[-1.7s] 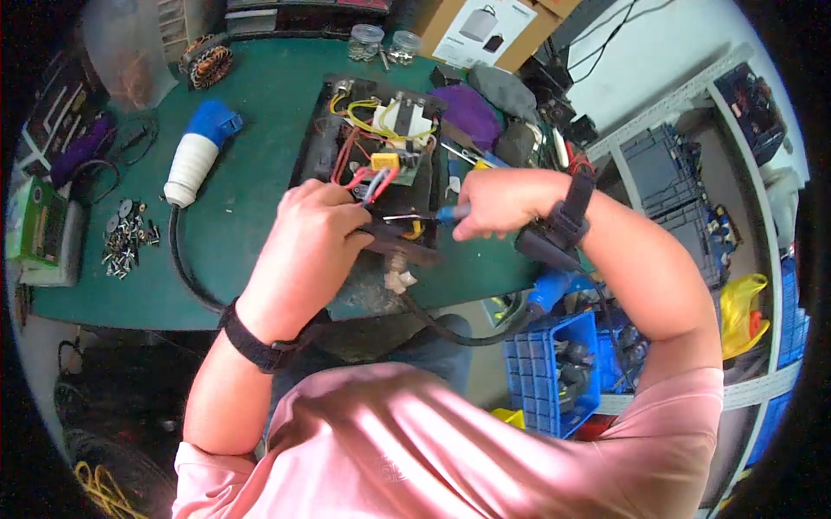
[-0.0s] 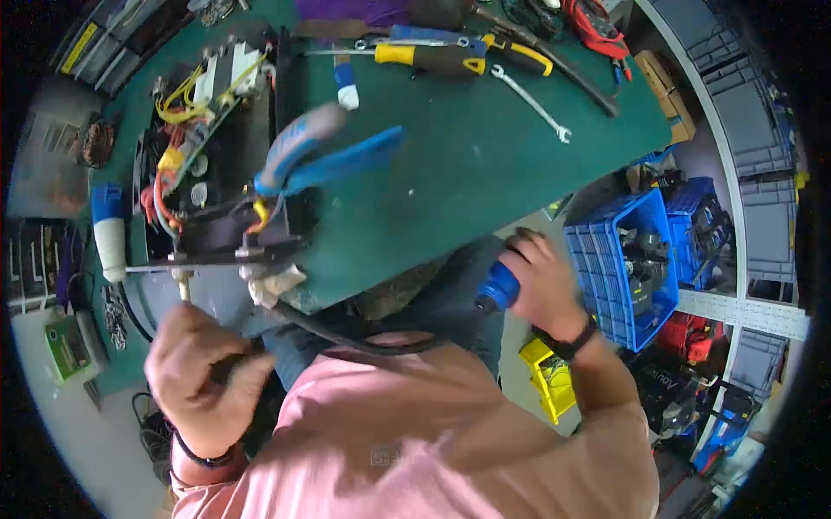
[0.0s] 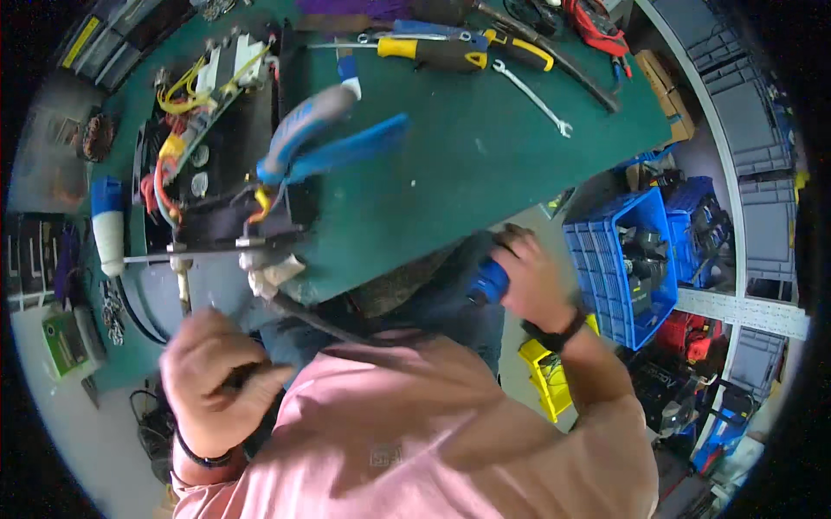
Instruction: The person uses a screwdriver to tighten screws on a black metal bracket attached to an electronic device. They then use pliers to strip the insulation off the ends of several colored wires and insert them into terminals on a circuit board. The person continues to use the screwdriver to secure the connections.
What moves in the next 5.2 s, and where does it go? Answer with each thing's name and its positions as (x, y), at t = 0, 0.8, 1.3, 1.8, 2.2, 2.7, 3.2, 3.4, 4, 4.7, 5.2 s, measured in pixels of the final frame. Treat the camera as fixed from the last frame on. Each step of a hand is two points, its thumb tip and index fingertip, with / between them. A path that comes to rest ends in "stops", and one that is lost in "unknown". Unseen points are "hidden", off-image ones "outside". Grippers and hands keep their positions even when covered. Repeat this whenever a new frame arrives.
blue-handled long-nose pliers: (286, 166) (286, 166) (286, 166) (286, 166) (286, 166) (286, 166) (275, 163) (269, 163) (269, 162) (289, 151) (268, 165)
blue power connector on black cable: (491, 280) hidden hidden hidden hidden hidden (369, 295) stops
left hand: (281, 361)/(250, 358) (350, 335)/(353, 322) (291, 338)/(291, 334) (291, 323)/(287, 332) (327, 325)/(319, 327) (413, 278)/(413, 275) (370, 129)/(387, 125) (366, 111)/(395, 108) (362, 123)/(392, 111) (382, 121)/(431, 111) (316, 159)/(379, 119)
right hand: (498, 280)/(495, 252) (429, 305)/(410, 274) (555, 287)/(548, 257) (671, 219)/(648, 175) (494, 112)/(446, 95) (355, 91)/(371, 135) (308, 121)/(272, 106) (284, 123)/(264, 110) (292, 120)/(308, 100) (435, 101)/(367, 138) (334, 148)/(372, 145)

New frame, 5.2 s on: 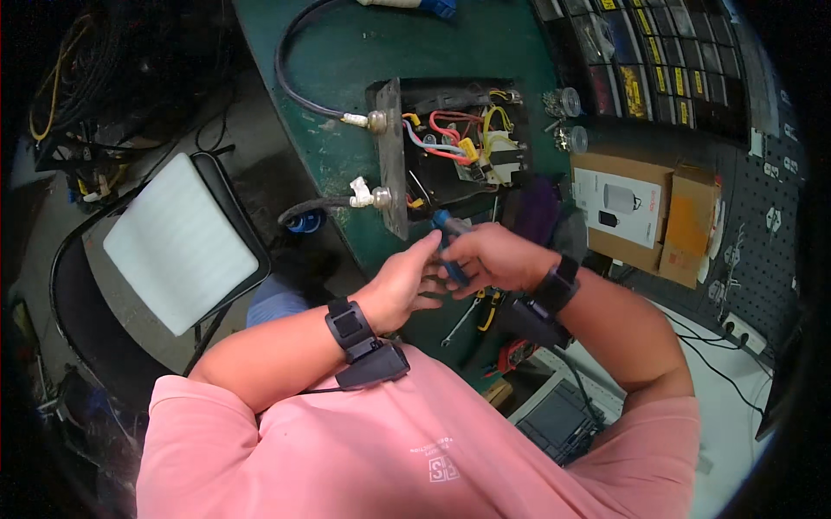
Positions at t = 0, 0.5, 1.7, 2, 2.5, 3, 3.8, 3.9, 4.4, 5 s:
blue-handled long-nose pliers: (444, 223) (438, 227) (442, 221) (443, 217) (442, 222) (436, 225) (427, 224) (425, 226) (471, 287) (475, 307)
left hand: (437, 234)/(453, 260) (465, 232)/(464, 243) (465, 267)/(470, 291) (467, 260)/(473, 284) (432, 248)/(435, 273) (462, 230)/(467, 243) (409, 289)/(407, 269) (387, 273)/(386, 247) (397, 232)/(407, 208) (383, 151)/(381, 125)
right hand: (444, 249)/(441, 261) (443, 259)/(435, 261) (450, 247)/(453, 251) (448, 238)/(457, 250) (444, 253)/(440, 262) (438, 250)/(429, 256) (428, 260)/(444, 239) (428, 254)/(442, 235) (473, 318)/(465, 285) (468, 333)/(471, 300)

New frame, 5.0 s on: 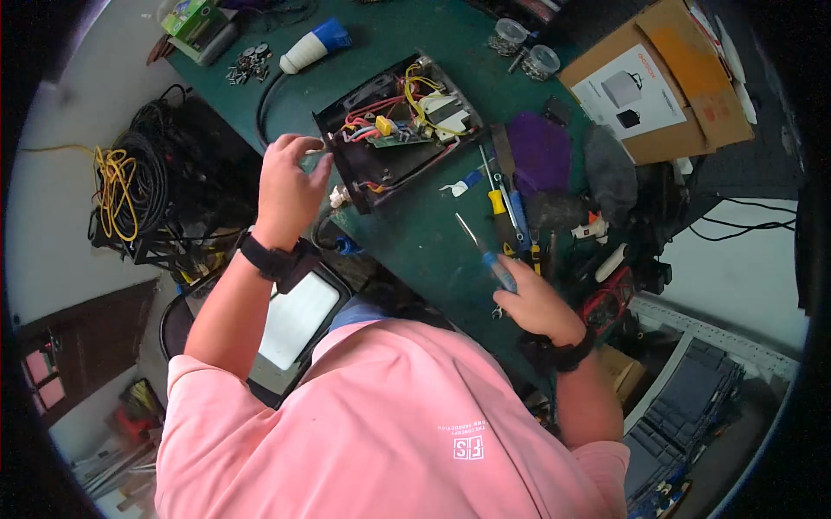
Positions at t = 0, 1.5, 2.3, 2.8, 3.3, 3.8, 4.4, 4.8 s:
blue-handled long-nose pliers: (491, 261) (430, 142) (485, 193) (490, 173) (488, 175) (483, 178) (474, 176) (473, 178)
wired circuit assembly with black end panels: (395, 132) (390, 129) (400, 128) (394, 128) (395, 130) (393, 130) (392, 128) (400, 114)
left hand: (326, 159)/(318, 144) (346, 143)/(342, 113) (377, 197)/(371, 193) (372, 199)/(365, 191) (362, 196)/(362, 189) (356, 185)/(355, 182) (366, 186)/(358, 186) (361, 166)/(349, 154)
right hand: (499, 292)/(496, 258) (420, 186)/(420, 155) (511, 214)/(510, 198) (501, 190)/(506, 173) (504, 190)/(511, 184) (498, 191)/(502, 185) (489, 192)/(495, 182) (486, 195)/(493, 186)

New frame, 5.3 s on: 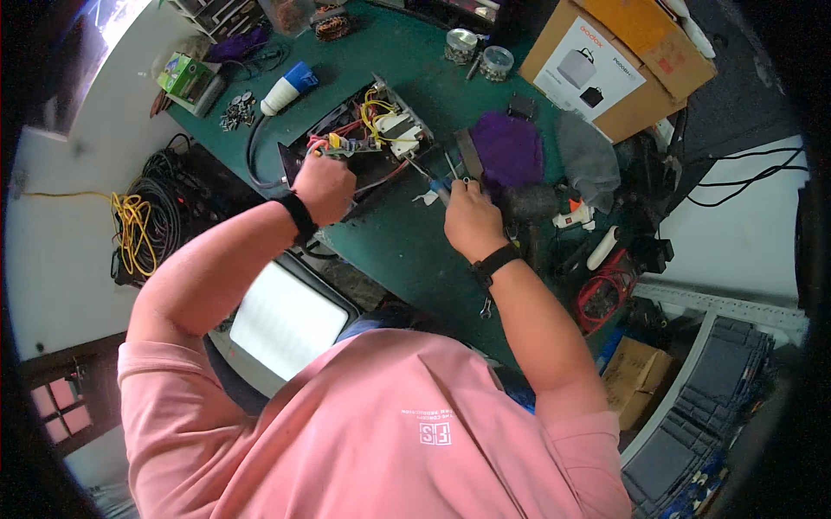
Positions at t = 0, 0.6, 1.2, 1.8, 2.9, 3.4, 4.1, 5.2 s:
blue-handled long-nose pliers: (438, 188) (446, 229) stops
wired circuit assembly with black end panels: (355, 145) (352, 146) (350, 135) (329, 125) (314, 123) stops
left hand: (336, 195)/(330, 194) (334, 191)/(330, 189) (332, 185)/(328, 186) (319, 185)/(319, 186) (303, 181)/(269, 174) (326, 197)/(299, 182) (321, 200)/(315, 192) (333, 215)/(316, 194)
right hand: (454, 203)/(460, 192) (452, 243)/(468, 225) (430, 134)/(438, 134) (384, 79)/(393, 78) (302, 50)/(309, 48) (338, 50)/(348, 48) (363, 70)/(372, 55) (459, 245)/(467, 218)

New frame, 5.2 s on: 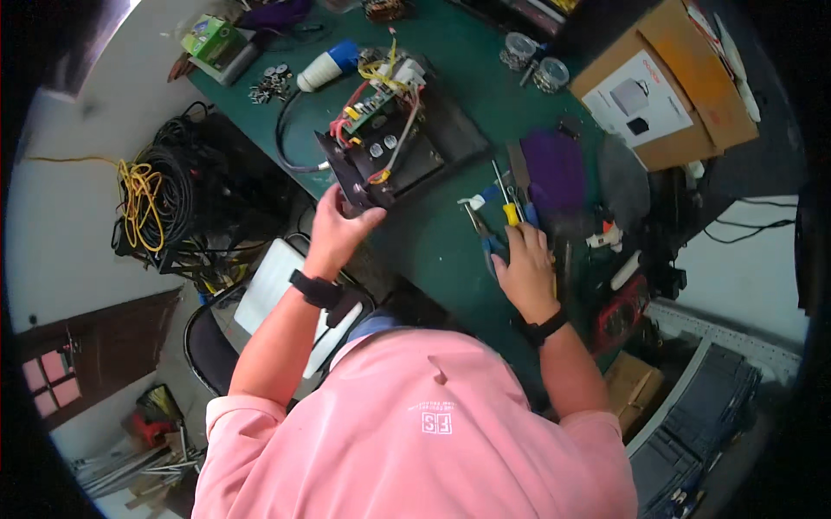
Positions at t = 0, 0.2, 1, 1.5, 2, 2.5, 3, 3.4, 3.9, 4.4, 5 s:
blue-handled long-nose pliers: (488, 239) (488, 239) (488, 244) (495, 257) (527, 274) (440, 203) (416, 190) (418, 181) (406, 173) (421, 184) (417, 210)
wired circuit assembly with black end panels: (370, 114) (371, 118) (371, 118) (373, 116) (391, 123) (391, 124) (394, 125) (399, 125) (389, 125) (386, 130) (400, 136)
blue and white industrial plug: (327, 66) (327, 66) (327, 66) (327, 66) (319, 85) (320, 83) (319, 83) (312, 94) (309, 102) stops
left hand: (377, 210)/(358, 185) (346, 217)/(327, 194) (383, 242)/(375, 243) (397, 221)/(381, 216) (438, 239)/(417, 234) (339, 192)/(332, 178) (361, 194)/(355, 187) (368, 201)/(360, 202) (374, 209)/(368, 208) (367, 213)/(362, 210) (360, 209)/(356, 205)
right hand: (499, 256)/(511, 230) (502, 266)/(515, 237) (494, 269)/(506, 252) (497, 274)/(507, 252) (531, 294)/(510, 282) (454, 240)/(453, 231) (430, 222)/(437, 221) (438, 208)/(446, 216) (431, 188)/(437, 201) (448, 209)/(455, 212) (433, 243)/(438, 242)

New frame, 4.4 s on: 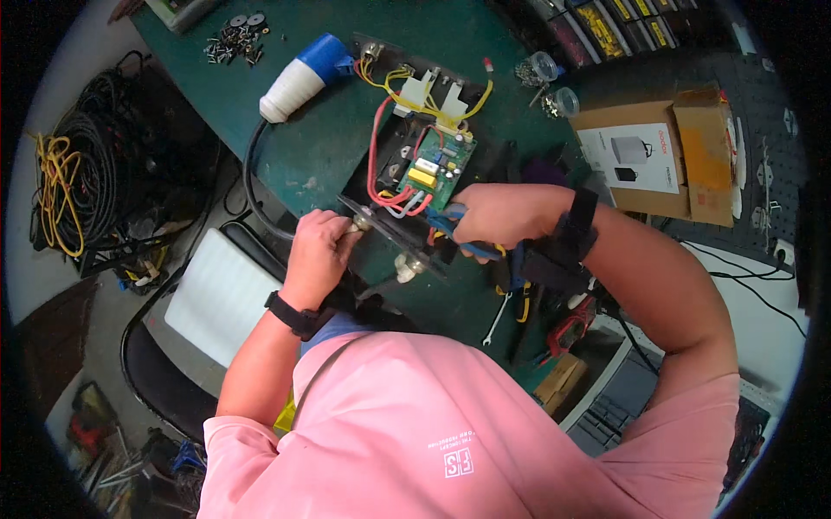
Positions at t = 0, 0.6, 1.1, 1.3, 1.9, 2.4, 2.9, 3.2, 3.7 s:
blue-handled long-nose pliers: (441, 222) (429, 247) (424, 275) (428, 265) (418, 274) (426, 283) (419, 266) (420, 267) (424, 261)
wired circuit assembly with black end panels: (430, 162) (434, 166) (436, 170) (429, 144) (411, 166) (404, 162) (429, 185) (440, 196) (435, 205)
left hand: (356, 234)/(349, 231) (350, 232)/(343, 225) (344, 228)/(334, 222) (342, 226)/(331, 213) (337, 234)/(324, 232) (333, 234)/(320, 239) (347, 249)/(335, 248) (352, 260)/(342, 252) (355, 268)/(348, 259)
right hand: (464, 251)/(464, 249) (443, 285)/(440, 277) (434, 317)/(421, 303) (433, 314)/(426, 300) (422, 314)/(417, 304) (428, 319)/(423, 317) (425, 302)/(421, 301) (416, 296)/(417, 302) (438, 294)/(448, 288)

